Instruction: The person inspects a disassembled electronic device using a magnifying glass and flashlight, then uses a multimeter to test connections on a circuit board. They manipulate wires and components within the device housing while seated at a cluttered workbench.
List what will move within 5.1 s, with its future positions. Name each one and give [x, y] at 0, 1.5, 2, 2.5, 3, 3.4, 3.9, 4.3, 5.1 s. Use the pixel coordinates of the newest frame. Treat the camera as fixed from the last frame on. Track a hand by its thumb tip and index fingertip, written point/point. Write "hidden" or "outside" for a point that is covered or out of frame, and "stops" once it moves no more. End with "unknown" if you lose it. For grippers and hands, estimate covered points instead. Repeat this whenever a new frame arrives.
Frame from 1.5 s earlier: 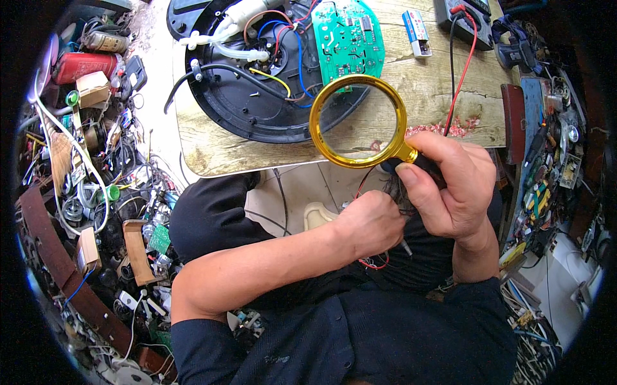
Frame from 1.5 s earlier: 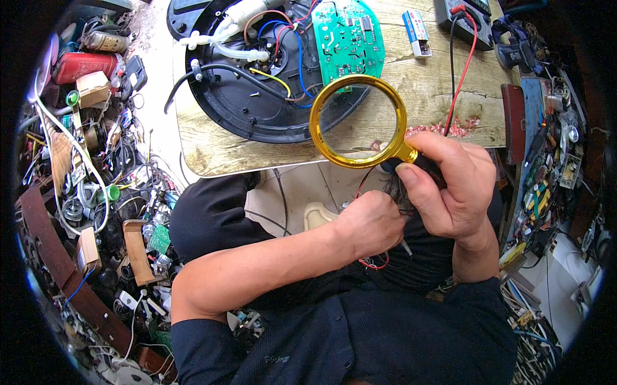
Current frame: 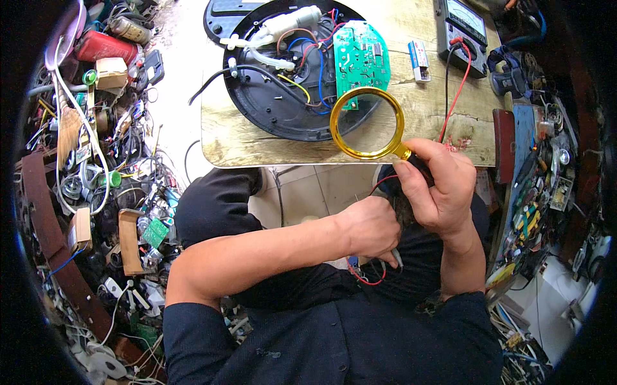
gold-rimmed magnifying glass: [367, 123] hidden [365, 126] [366, 127] [363, 126] [367, 123] [547, 122] [555, 132] [562, 135]
pair of multimeter test probes: [395, 254] [394, 258] [394, 258] [394, 259] [393, 260] [384, 264] [470, 154] [483, 139] [481, 133]
black headlamp-style flashlight: [508, 74] [508, 74] [508, 74] [508, 74] [508, 74] [508, 74] [508, 74] [508, 74] [545, 20]
left hand: [392, 266]/[376, 239] [384, 271]/[386, 238] [389, 264]/[378, 241] [382, 272]/[390, 237] [377, 276]/[380, 243] [378, 273]/[382, 238] [454, 169]/[459, 127] [475, 118]/[485, 99] [538, 28]/outside

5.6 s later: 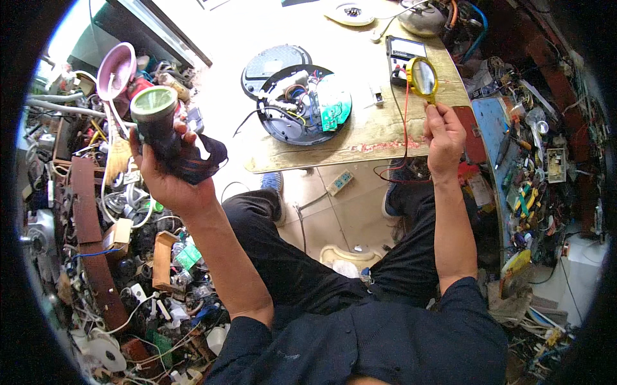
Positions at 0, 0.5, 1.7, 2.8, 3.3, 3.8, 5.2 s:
gold-rimmed magnifying glass: [422, 77] [368, 81] [339, 132] stops
black headlamp-style flashlight: [166, 130] [248, 91] [281, 108] stops
left hand: [145, 148]/[140, 122] [236, 100]/[232, 68] [281, 104]/[274, 87] [287, 108]/[284, 90] stops
right hand: [432, 107]/[424, 103] [384, 111]/[381, 103] [359, 148]/[362, 137] stops

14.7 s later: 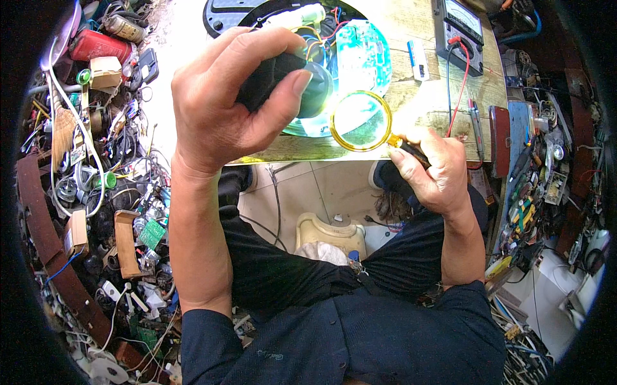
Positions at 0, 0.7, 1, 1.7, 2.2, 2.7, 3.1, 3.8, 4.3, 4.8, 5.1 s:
black headlamp-style flashlight: [284, 85] [285, 86] [285, 86] [286, 87] [285, 88] [278, 107] [306, 139] [296, 119] [290, 116] stops
left hand: [300, 71]/[298, 42] [293, 73]/[294, 40] [291, 73]/[291, 43] [302, 74]/[301, 43] [303, 75]/[301, 45] [287, 92]/[286, 64] [300, 142]/[320, 133] [295, 109]/[302, 88] [292, 105]/[295, 84] [293, 106]/[300, 85] [295, 102]/[300, 81]

